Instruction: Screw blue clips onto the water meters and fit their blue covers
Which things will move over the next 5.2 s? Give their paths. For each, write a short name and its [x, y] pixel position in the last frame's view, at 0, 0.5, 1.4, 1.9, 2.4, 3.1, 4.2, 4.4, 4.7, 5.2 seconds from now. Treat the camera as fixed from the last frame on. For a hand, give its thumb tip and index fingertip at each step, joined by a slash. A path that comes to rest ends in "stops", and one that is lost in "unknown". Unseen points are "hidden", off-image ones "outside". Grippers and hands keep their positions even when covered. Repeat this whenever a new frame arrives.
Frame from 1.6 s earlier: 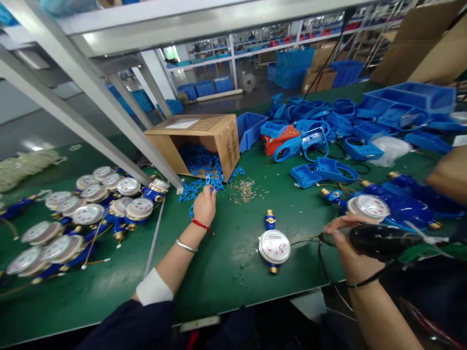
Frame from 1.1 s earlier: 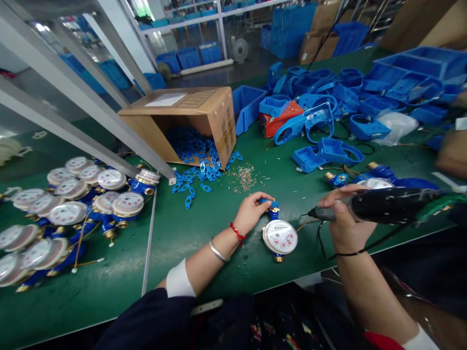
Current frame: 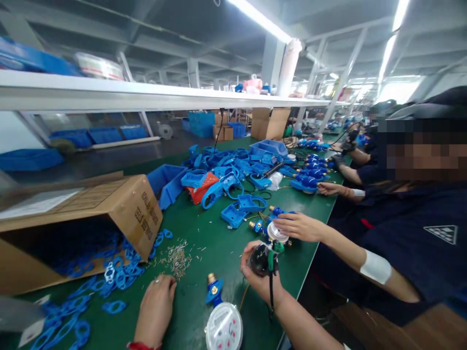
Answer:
black and grey electric screwdriver: [261, 260] [256, 254] [272, 261] [242, 283] [234, 261] [222, 254] [204, 258] [205, 260] [209, 268] [211, 267]
left hand: [176, 282]/[176, 286] [196, 280]/[193, 285] [207, 294]/[205, 295] [202, 295]/[205, 303] [215, 299]/[214, 284] [214, 295]/[216, 283] [216, 297]/[217, 286] [196, 290]/[194, 277] [177, 282]/[179, 284] [196, 288]/[198, 284]
right hand: [240, 271]/[245, 253] [233, 267]/[239, 248] [251, 282]/[245, 255] [244, 293]/[240, 264] [228, 272]/[227, 250] [210, 270]/[211, 254] [194, 291]/[179, 259] [210, 277]/[197, 252] [213, 280]/[204, 256] [220, 268]/[216, 246]

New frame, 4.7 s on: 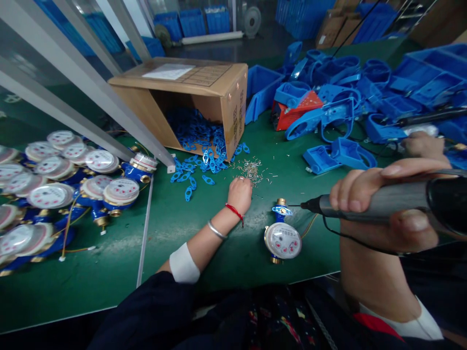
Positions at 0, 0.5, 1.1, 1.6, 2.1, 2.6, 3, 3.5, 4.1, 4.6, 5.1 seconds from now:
black and grey electric screwdriver: [401, 201] [399, 201] [392, 203] [378, 182] [363, 183] [352, 185] [338, 174] [337, 162] hidden hidden hidden
blue water meter with white dial: [282, 239] [282, 239] [282, 239] [284, 232] [282, 231] [282, 231] [282, 233] [281, 231] [283, 230] [327, 220] [358, 198]
blue water meter with white dial: [120, 193] [120, 193] [120, 193] [120, 193] [120, 193] [120, 193] [120, 193] [120, 193] [120, 193] [120, 193] [144, 175]
small blue oval clip: [282, 211] [282, 211] [282, 211] [282, 211] [282, 211] [282, 211] [282, 211] [282, 211] [282, 211] [315, 199] hidden
left hand: [250, 187]/[251, 189] [276, 201]/[277, 198] [280, 203]/[282, 207] [304, 252]/[307, 233] [307, 256]/[310, 249] [306, 256]/[310, 249] [305, 255]/[308, 251] [305, 256]/[310, 251] [311, 260]/[313, 252] [306, 236]/[300, 223] [166, 187]/[156, 169]
right hand: [398, 218]/[397, 180] [462, 214]/[447, 176] outside/[450, 180] [351, 194]/[356, 169] [333, 197]/[336, 173] [314, 203]/[316, 181] [294, 204]/[293, 183] [304, 195]/[296, 178] unknown

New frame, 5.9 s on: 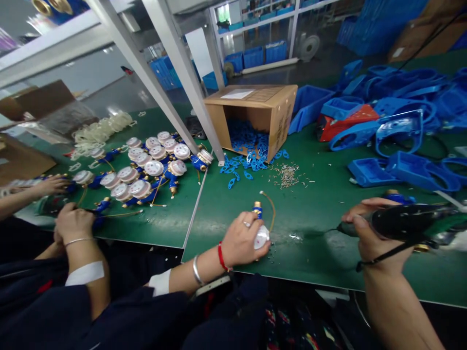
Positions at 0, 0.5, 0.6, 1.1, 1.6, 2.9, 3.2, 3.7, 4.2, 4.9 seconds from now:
black and grey electric screwdriver: [401, 223] [405, 225] [407, 224] [408, 217] [405, 214] [344, 175] [332, 169] [338, 169] [329, 162] [323, 155]
blue water meter with white dial: [257, 233] [292, 231] stops
left hand: [269, 242]/[265, 224] [271, 185]/[266, 177] [257, 179]/[256, 175] [285, 204]/[286, 203] [280, 189]/[281, 187] [293, 192]/[293, 199] [289, 186]/[297, 190] [294, 208]/[296, 202] stops
right hand: [347, 218]/[365, 203] [351, 218]/[370, 203] [350, 216]/[370, 202] [350, 210]/[368, 197] [350, 209]/[366, 194] [376, 168]/[386, 148] [355, 163]/[363, 154] [337, 178]/[340, 159] [312, 176]/[316, 162] [309, 175]/[302, 154]

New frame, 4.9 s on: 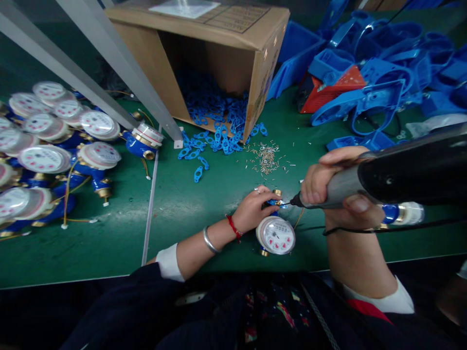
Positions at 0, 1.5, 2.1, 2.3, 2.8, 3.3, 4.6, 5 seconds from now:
black and grey electric screwdriver: [387, 177] [371, 180] [370, 185] [368, 187] [362, 184] [361, 197] hidden outside
blue water meter with white dial: [276, 234] [276, 234] [276, 234] [276, 234] [276, 232] [277, 231] [351, 197] [359, 198]
left hand: [280, 209]/[284, 201] [272, 197]/[274, 194] [272, 198]/[276, 195] [272, 198]/[278, 193] [302, 263]/[301, 247] [304, 260]/[298, 248] [392, 216]/[394, 206] [273, 189]/[281, 175]
right hand: [344, 207]/[329, 163] [396, 182]/[389, 154] [429, 195]/[411, 163] [423, 198]/[400, 163] [351, 200]/[346, 170] [310, 223]/[307, 192] unknown

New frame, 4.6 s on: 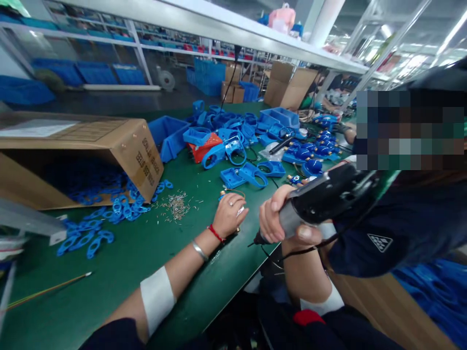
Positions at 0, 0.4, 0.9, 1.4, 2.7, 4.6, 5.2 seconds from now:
black and grey electric screwdriver: [321, 201] [254, 223] [253, 214] [259, 216] [251, 222] hidden [189, 206]
blue water meter with white dial: hidden outside outside outside [188, 266] stops
left hand: [248, 211]/[248, 205] [171, 234]/[174, 219] unknown
right hand: [300, 237]/[278, 210] [233, 234]/[237, 215] [233, 224]/[236, 209] [236, 226]/[239, 211] [226, 232]/[230, 215] unknown

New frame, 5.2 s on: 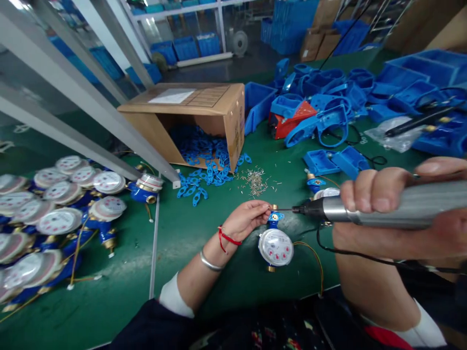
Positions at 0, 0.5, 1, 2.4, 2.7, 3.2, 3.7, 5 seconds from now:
black and grey electric screwdriver: [390, 206] [352, 206] [357, 205] [335, 183] [329, 164] [304, 160] [316, 183] [293, 159]
left hand: [271, 208]/[272, 209] [271, 207]/[272, 211] [272, 211]/[273, 203] [277, 221]/[281, 214] [276, 220]/[280, 214] [259, 205]/[259, 198] [261, 204]/[263, 202] [275, 223]/[272, 215]
right hand: outside/[432, 177] [433, 200]/[401, 185] [382, 220]/[374, 184] [306, 204]/[300, 179] [308, 174]/[307, 159] [276, 167]/[282, 157] [309, 184]/[310, 167] [265, 196]/[265, 181]

